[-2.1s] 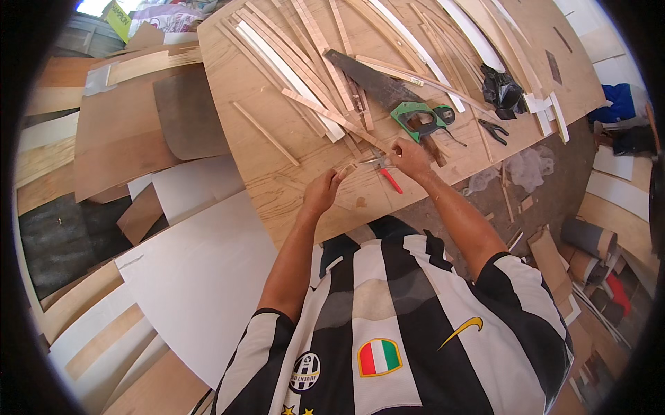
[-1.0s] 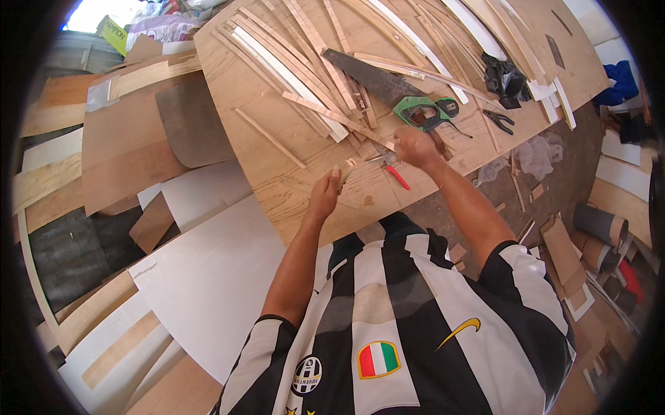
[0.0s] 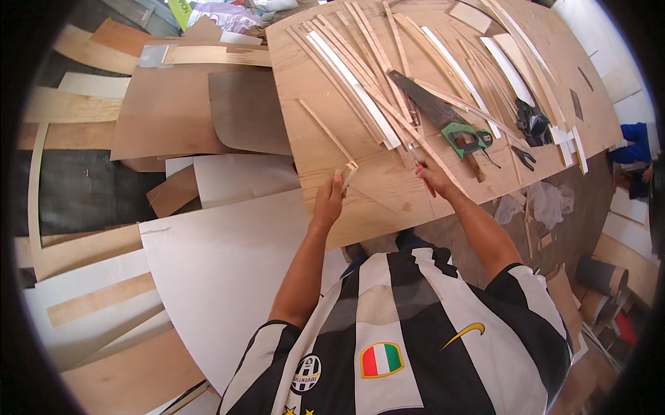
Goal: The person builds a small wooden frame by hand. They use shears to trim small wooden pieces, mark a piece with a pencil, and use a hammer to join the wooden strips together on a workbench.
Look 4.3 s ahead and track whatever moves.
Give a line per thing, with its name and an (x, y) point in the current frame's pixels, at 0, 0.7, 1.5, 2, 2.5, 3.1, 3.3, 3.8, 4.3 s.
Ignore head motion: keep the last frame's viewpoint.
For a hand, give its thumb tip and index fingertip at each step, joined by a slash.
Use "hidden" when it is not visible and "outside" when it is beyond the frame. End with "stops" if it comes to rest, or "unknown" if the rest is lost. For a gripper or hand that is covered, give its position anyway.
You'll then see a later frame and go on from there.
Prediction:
red-handled shears: (422, 169) (308, 194) (284, 198) (292, 202) (302, 201) (305, 200) (310, 195) (346, 172) (418, 184)
short brown wooden strip: (346, 176) (270, 211) (260, 215) (267, 217) (271, 217) (272, 215) (274, 212) (284, 218) (294, 208)
short pale wooden strip: (350, 176) (277, 208) (267, 211) (274, 213) (278, 214) (279, 211) (281, 208) (291, 215) (300, 204)
left hand: (338, 175)/(345, 185) (274, 200)/(281, 204) (262, 206)/(271, 207) (267, 207)/(277, 209) (274, 208)/(282, 212) (276, 202)/(284, 206) (277, 201)/(284, 205) (262, 176)/(287, 185) (260, 175)/(281, 173)
right hand: (418, 174)/(417, 166) (322, 204)/(318, 182) (306, 207)/(302, 184) (312, 211)/(309, 190) (321, 208)/(321, 191) (322, 208)/(321, 184) (327, 204)/(327, 187) (351, 184)/(358, 164) (410, 192)/(422, 175)

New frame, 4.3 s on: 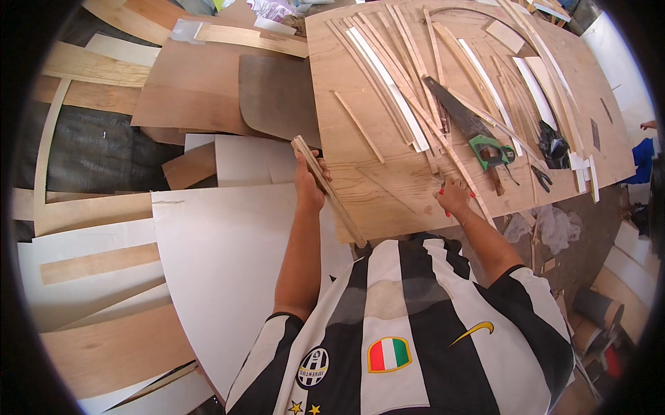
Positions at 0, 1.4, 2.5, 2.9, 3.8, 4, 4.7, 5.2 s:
short brown wooden strip: (325, 191) (349, 148) (353, 131) stops
short pale wooden strip: (330, 189) (373, 119) (369, 126) (369, 126) (369, 126) (369, 126) (376, 155) (330, 165)
short tan wooden strip: (388, 190) (388, 190) (391, 185) (388, 185) (377, 191) (370, 182) stops
left hand: (295, 153)/(315, 155) (349, 141)/(346, 141) (362, 174)/(354, 172) (359, 180)/(342, 183) (349, 186)/(351, 186) (359, 191)/(360, 192) (360, 185)/(357, 184) (349, 200)/(349, 195)
right hand: (434, 195)/(447, 181) (390, 150)/(396, 142) (402, 207)/(407, 203) (400, 200)/(401, 197) (394, 182)/(393, 166) (393, 168)/(390, 155) (385, 188)/(387, 179) (366, 204)/(371, 190)

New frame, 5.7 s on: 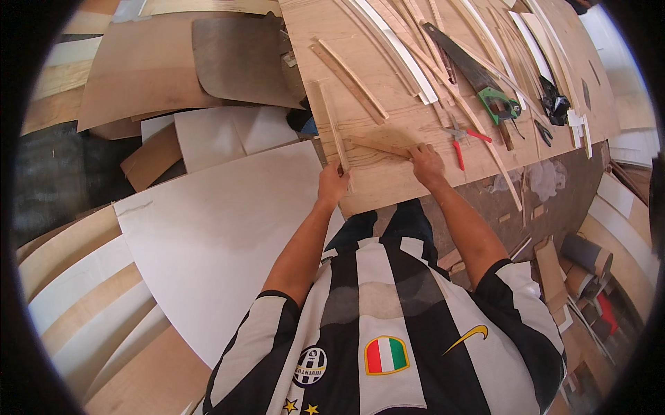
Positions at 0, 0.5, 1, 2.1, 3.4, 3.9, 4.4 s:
short pale wooden strip: (353, 78) (353, 78) (353, 78) (353, 78) (352, 78) (377, 84) (404, 115)
short tan wooden strip: (387, 149) (415, 130) (433, 122) (409, 126) (423, 97) stops
right hand: (410, 161)/(410, 149) (419, 162)/(425, 157) (437, 149)/(444, 144) (410, 162)/(420, 155) (385, 119)/(393, 106) (401, 127)/(404, 127) (412, 169)/(420, 153)

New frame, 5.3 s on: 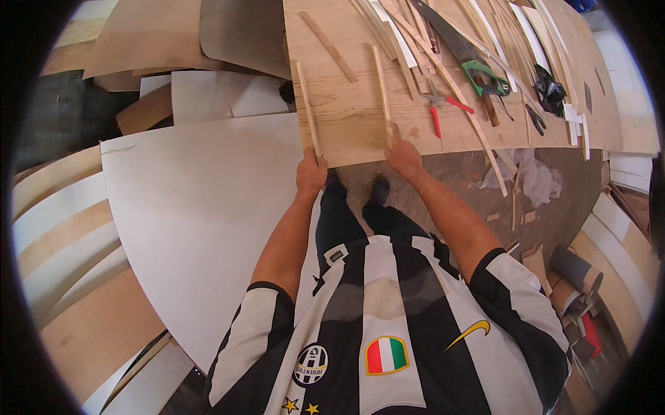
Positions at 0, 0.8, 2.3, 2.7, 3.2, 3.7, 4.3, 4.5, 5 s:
short pale wooden strip: (309, 110) (311, 110) (305, 111) (301, 114) (299, 122) (309, 126) (320, 131) stops
left hand: (323, 158)/(312, 148) (325, 163)/(314, 154) (318, 159)/(306, 153) (323, 157)/(315, 153) (312, 158)/(310, 157) (316, 143)/(304, 135) (314, 152)/(308, 144) (305, 162)/(303, 158) (298, 173)/(301, 174)
right hand: (390, 152)/(395, 123) (391, 153)/(397, 127) (403, 148)/(410, 130) (396, 148)/(400, 133) (400, 146)/(404, 132) (399, 147)/(402, 133) (347, 154)/(347, 140) (309, 178)/(304, 169) (308, 172)/(303, 162)

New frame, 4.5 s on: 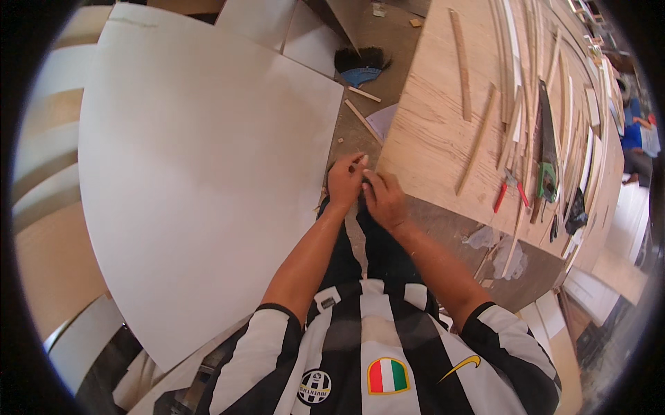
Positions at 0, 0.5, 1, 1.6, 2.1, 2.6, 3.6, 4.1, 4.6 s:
short pale wooden strip: (364, 121) (364, 121) (352, 118) (365, 118) (367, 97) (345, 121) (420, 161) (502, 97) (502, 114)
small white-faced wooden piece: (365, 93) (365, 93) (365, 93) (365, 93) (365, 91) (329, 110) (390, 162) (470, 141) (476, 144)
left hand: (365, 161)/(361, 154) (330, 157)/(330, 158) (340, 133)/(340, 136) (340, 121)/(339, 124) (340, 122)/(340, 125) (322, 118)/(326, 120) (395, 147)/(388, 147) (469, 132)/(464, 141) (473, 132)/(466, 140)
right hand: (367, 185)/(368, 173) (344, 163)/(344, 150) (358, 132)/(362, 123) (363, 115)/(367, 110) (369, 101)/(374, 95) (335, 114)/(336, 116) (411, 143)/(417, 136) (494, 117)/(500, 108) (486, 197)/(507, 183)

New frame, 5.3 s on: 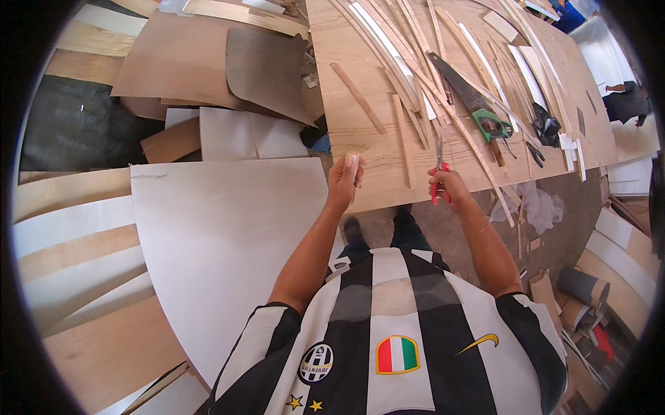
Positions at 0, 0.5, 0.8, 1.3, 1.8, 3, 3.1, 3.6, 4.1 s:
red-handled shears: (439, 169) (368, 175) (364, 174) (364, 174) (348, 173) (445, 166) (453, 162) (461, 157) (461, 157)
small white-faced wooden piece: (350, 166) (335, 175) (333, 173) (329, 176) (315, 180) (363, 179) (373, 174) (327, 168) (359, 177)
left hand: (351, 157)/(363, 163) (338, 172)/(344, 175) (334, 171)/(339, 172) (333, 174)/(335, 173) (321, 178)/(323, 174) (371, 180)/(363, 185) (381, 177)/(373, 182) (338, 168)/(329, 171) (351, 162)/(353, 172)
right hand: (434, 178)/(430, 172) (377, 192)/(380, 171) (377, 189)/(380, 171) (376, 188)/(380, 174) (361, 183)/(362, 167) (435, 172)/(452, 167) (444, 169)/(461, 163) (436, 154)/(446, 139) (403, 169)/(409, 159)

